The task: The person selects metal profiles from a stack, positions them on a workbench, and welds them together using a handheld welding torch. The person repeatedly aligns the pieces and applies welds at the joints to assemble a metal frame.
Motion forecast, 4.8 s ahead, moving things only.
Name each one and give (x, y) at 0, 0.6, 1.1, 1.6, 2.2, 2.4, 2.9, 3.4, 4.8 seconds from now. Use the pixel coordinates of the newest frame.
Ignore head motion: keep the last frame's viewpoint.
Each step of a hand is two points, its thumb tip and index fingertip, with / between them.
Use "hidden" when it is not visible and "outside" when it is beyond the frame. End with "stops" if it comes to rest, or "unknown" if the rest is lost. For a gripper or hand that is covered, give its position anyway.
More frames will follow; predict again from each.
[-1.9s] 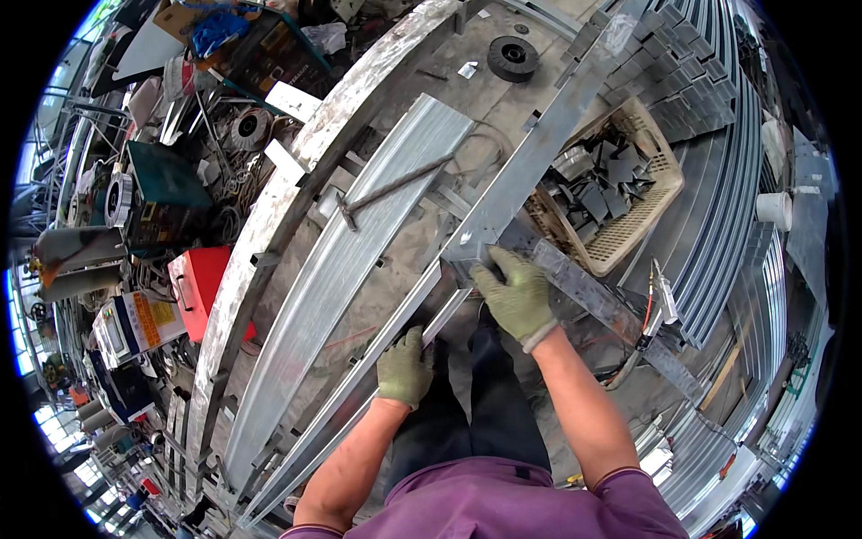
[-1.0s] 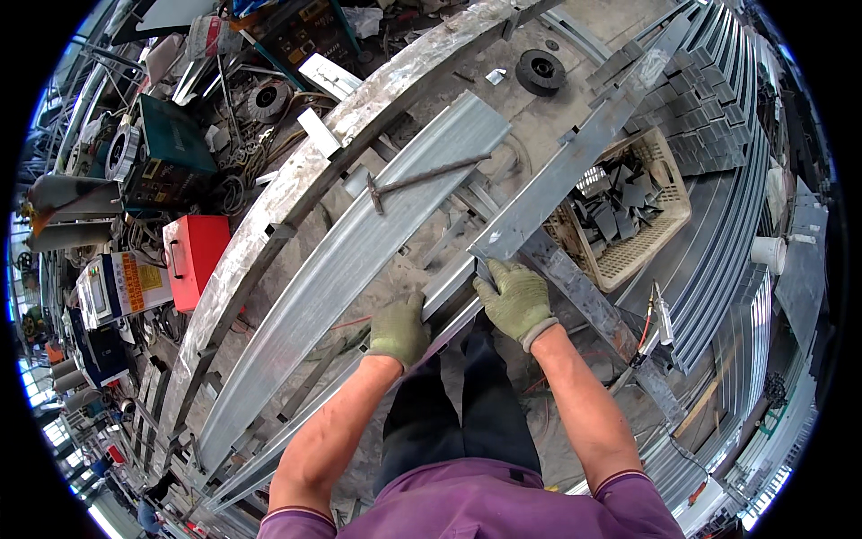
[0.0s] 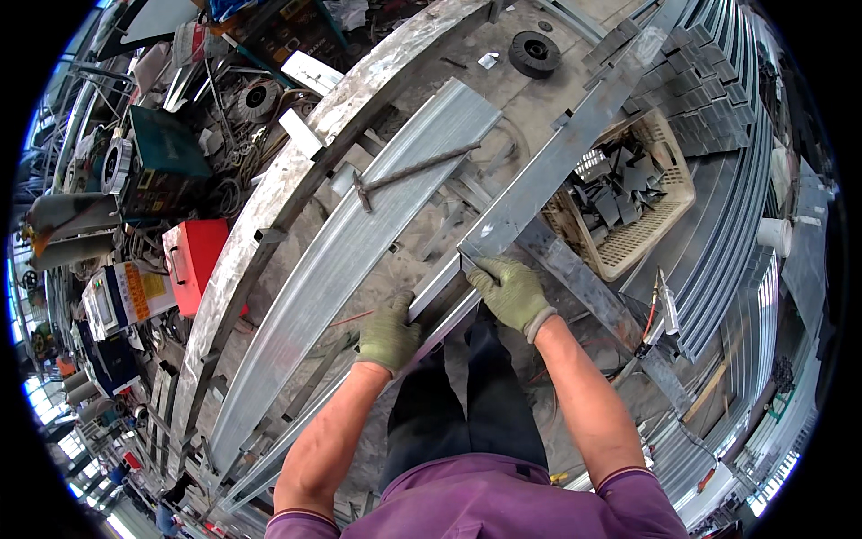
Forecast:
left hand: (419, 320)/(411, 294) (416, 326)/(410, 296) (434, 322)/(424, 292) (454, 328)/(442, 307) (457, 326)/(445, 305) (456, 325)/(442, 303) (417, 315)/(404, 293) (421, 314)/(411, 291) (444, 293)/(423, 261)
right hand: (474, 272)/(477, 262) (464, 274)/(470, 265) (474, 267)/(473, 264) (475, 266)/(474, 268) (494, 276)/(486, 264) (493, 300)/(489, 271) (493, 297)/(490, 273) (495, 293)/(487, 274) (497, 288)/(486, 270)

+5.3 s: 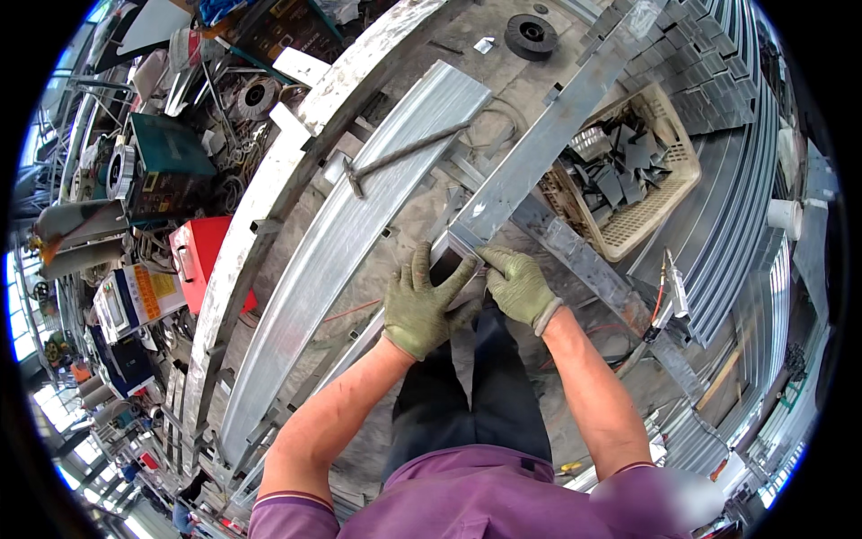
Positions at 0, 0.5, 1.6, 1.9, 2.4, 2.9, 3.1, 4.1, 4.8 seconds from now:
handheld welding torch: (676, 290) (676, 290) (668, 292) (671, 295) (676, 334) (510, 342) (510, 336) (497, 329) (496, 327)
long steel channel profile: (358, 353) (361, 351) (370, 342) stops
left hand: (469, 302)/(474, 259) (453, 296)/(471, 260) (435, 302)/(452, 265) (444, 301)/(460, 263) (458, 291)/(474, 255) (472, 292)/(476, 255) stops
right hand: (490, 270)/(478, 252) (487, 281)/(476, 254) (649, 312)/(652, 318) (652, 308)/(656, 312) (629, 344)/(643, 327) (497, 370)/(503, 355) (495, 365)/(502, 349) (484, 359)/(492, 346) (486, 357)/(492, 345)

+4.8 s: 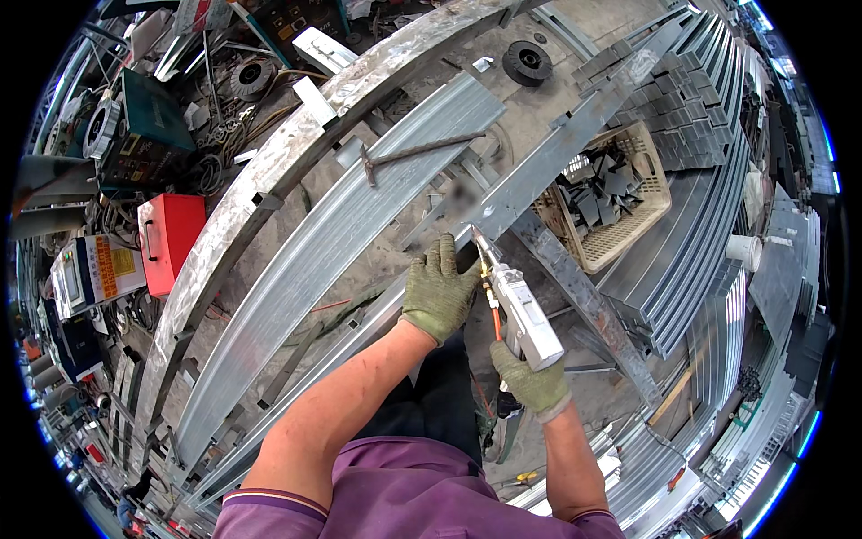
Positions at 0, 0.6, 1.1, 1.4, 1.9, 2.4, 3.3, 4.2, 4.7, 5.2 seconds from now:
handheld welding torch: (521, 313) (518, 313) (519, 314) (521, 314) (521, 318) (522, 322) (544, 329) (688, 266) (603, 249) (579, 251)
long steel channel profile: (366, 330) (366, 330) (367, 330) (367, 330) (368, 331) (369, 331) (367, 330) (354, 361) (345, 364) (346, 369)
left hand: (476, 284)/(479, 258) (475, 284)/(476, 261) (473, 281)/(479, 258) (470, 282)/(480, 256) (469, 282)/(479, 255) (468, 283)/(477, 258) (474, 284)/(485, 253) (465, 301)/(466, 259) (436, 314)/(420, 305) (440, 314)/(423, 308)
right hand: (497, 346)/(502, 335) (493, 346)/(499, 339) (493, 347)/(498, 339) (494, 347)/(501, 343) (497, 351)/(504, 345) (499, 356)/(505, 354) (517, 365)/(525, 352) (673, 301)/(674, 286) (623, 274)/(614, 259) (603, 278)/(591, 262)

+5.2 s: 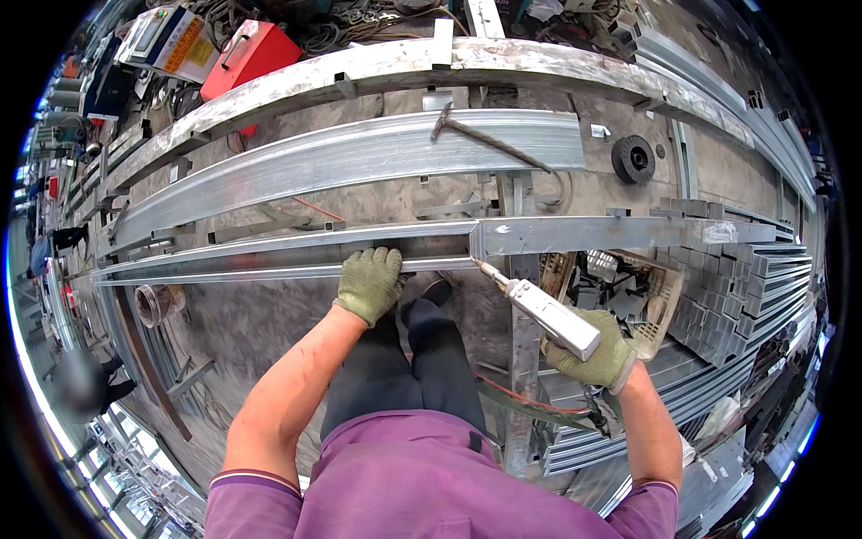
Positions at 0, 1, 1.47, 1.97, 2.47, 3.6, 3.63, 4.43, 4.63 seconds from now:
handheld welding torch: (550, 315) (547, 316) (549, 316) (550, 319) (553, 321) (545, 356) (544, 357) (523, 353) (524, 353)
right hand: (550, 352)/(552, 332) (547, 352)/(555, 329) (550, 351)/(558, 330) (553, 356)/(558, 331) (556, 358)/(560, 332) (530, 386)/(538, 368) (528, 387)/(536, 368) (507, 383)/(515, 366) (506, 382)/(515, 367)

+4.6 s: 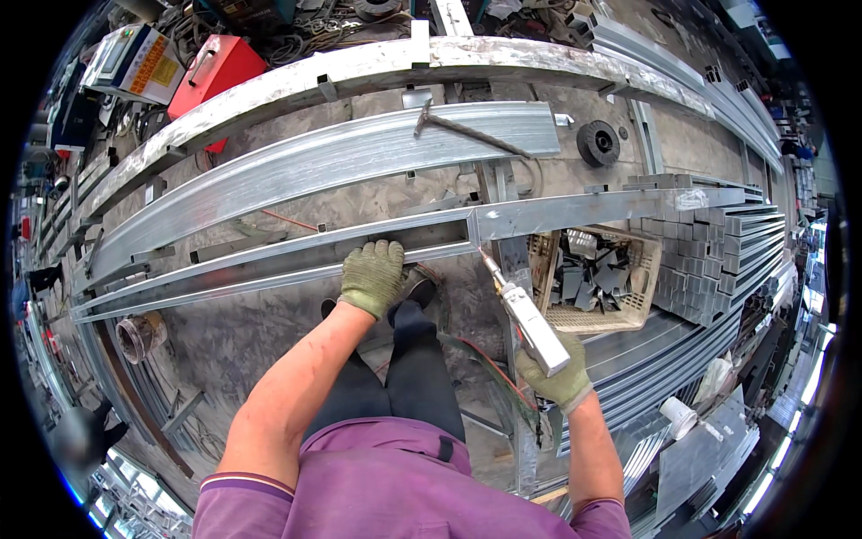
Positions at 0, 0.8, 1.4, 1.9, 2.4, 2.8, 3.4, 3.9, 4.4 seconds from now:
handheld welding torch: (532, 327) (534, 338) (283, 293) (149, 278) (110, 229) (144, 226) (141, 245) (123, 254) (90, 260)
small metal end piece: hidden hidden hidden (71, 278) (71, 278) (71, 278) (78, 273) (86, 268) (70, 281)
long steel channel profile: (290, 261) (204, 273) (119, 299) stops
left hand: (403, 267)/(393, 252) (408, 258)/(405, 246) (208, 356)/(204, 348) (187, 374)/(190, 372) (141, 381)/(144, 381) (89, 314)/(86, 315) (89, 273)/(84, 278) (95, 267)/(92, 274) (78, 282)/(79, 284)
right hand: (520, 358)/(526, 343) (517, 368)/(522, 356) (295, 331)/(295, 311) (162, 304)/(160, 291) (116, 254)/(121, 241) (145, 247)/(152, 234) (141, 274)/(147, 249) (126, 290)/(124, 274) (85, 284)/(90, 268)

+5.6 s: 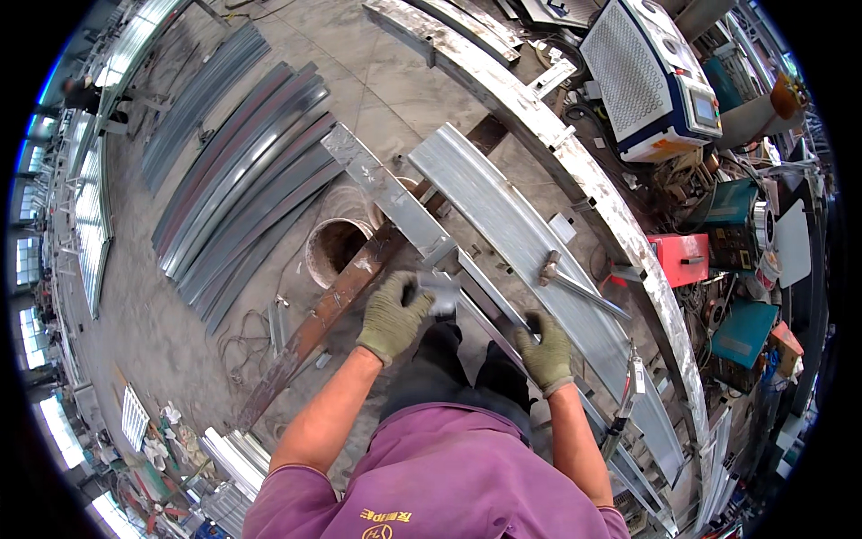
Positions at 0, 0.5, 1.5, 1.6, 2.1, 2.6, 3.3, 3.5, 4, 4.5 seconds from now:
small metal end piece: (438, 291) (439, 252) (449, 253) stops
left hand: (429, 299)/(420, 285) (433, 251)/(420, 237) (450, 269)/(433, 254) stops
right hand: (517, 332)/(525, 317) (514, 335)/(525, 317) (522, 337)/(518, 324) (522, 338)/(518, 324) (522, 337)/(516, 322) (520, 337)/(516, 320) (503, 319)/(506, 308) (504, 321)/(506, 312) (501, 320)/(508, 312) (570, 298)/(581, 284)

